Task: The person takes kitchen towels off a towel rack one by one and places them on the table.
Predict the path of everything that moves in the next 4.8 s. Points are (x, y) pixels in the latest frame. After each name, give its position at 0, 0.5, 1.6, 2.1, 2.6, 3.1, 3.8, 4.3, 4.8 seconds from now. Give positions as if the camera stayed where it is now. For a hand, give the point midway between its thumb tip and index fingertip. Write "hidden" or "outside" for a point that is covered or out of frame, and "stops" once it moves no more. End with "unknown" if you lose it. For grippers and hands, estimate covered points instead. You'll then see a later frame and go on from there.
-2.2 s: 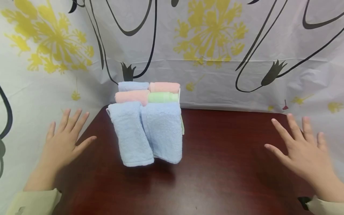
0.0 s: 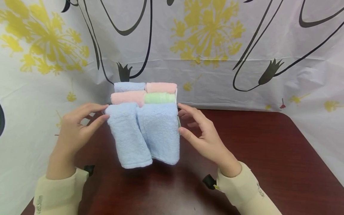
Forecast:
light blue towel: (160, 133) (160, 133) (161, 132) (162, 128) (163, 124) (160, 119) (168, 104) (179, 91) (201, 84)
right hand: (182, 118) (172, 117) (165, 117) (166, 113) (169, 109) (169, 104) (182, 94) (198, 85) (227, 80)

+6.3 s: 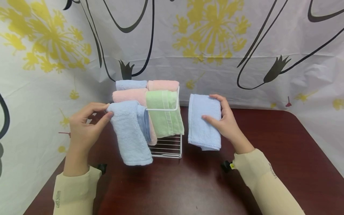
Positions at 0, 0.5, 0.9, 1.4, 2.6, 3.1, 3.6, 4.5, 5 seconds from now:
right hand: (210, 106) (204, 110) (203, 113) (203, 115) (210, 116) (214, 116) (217, 114) (195, 123) (162, 129)

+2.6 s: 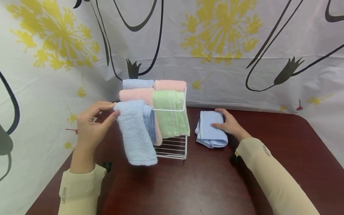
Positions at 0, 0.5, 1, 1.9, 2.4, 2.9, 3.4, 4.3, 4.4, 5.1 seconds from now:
light blue towel: (136, 132) (136, 132) (136, 132) (136, 132) (136, 132) (136, 132) (136, 132) (138, 133) (139, 133) (150, 134)
right hand: (217, 117) (220, 117) (224, 116) (202, 125) (168, 130) (150, 125) (139, 120) (135, 114) (136, 114) (152, 115)

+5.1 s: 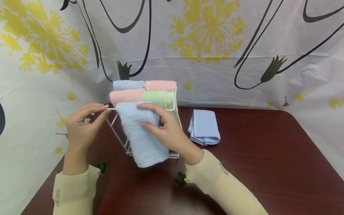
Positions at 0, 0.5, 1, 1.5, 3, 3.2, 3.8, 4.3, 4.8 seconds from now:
light blue towel: (142, 134) (153, 133) (159, 131) (155, 125) (184, 92) (198, 88) (225, 104) (231, 115) (236, 123)
right hand: (143, 115) (157, 114) (165, 113) (161, 107) (208, 87) (226, 84) (241, 94) (241, 108) (244, 111)

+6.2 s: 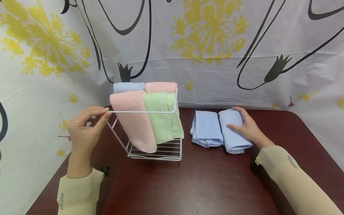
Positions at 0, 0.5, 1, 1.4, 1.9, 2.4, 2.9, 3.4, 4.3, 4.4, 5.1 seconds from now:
light blue towel: (234, 131) (233, 131) (233, 131) (235, 131) (235, 133) (238, 119) stops
right hand: (233, 116) (232, 117) (231, 116) (234, 117) (240, 117) (241, 111) (225, 101) (205, 89) (161, 95) (159, 96) (161, 99)

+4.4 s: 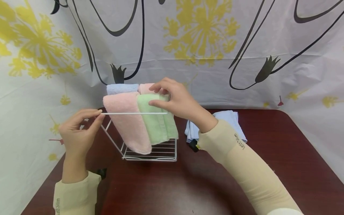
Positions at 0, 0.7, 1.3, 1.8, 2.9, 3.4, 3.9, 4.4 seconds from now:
light green towel: (157, 118) (158, 118) (160, 117) (159, 112) (154, 101) (158, 96) (165, 89) (178, 78)
right hand: (153, 97) (155, 100) (153, 96) (152, 92) (162, 78) (172, 75) (188, 74) (207, 68)

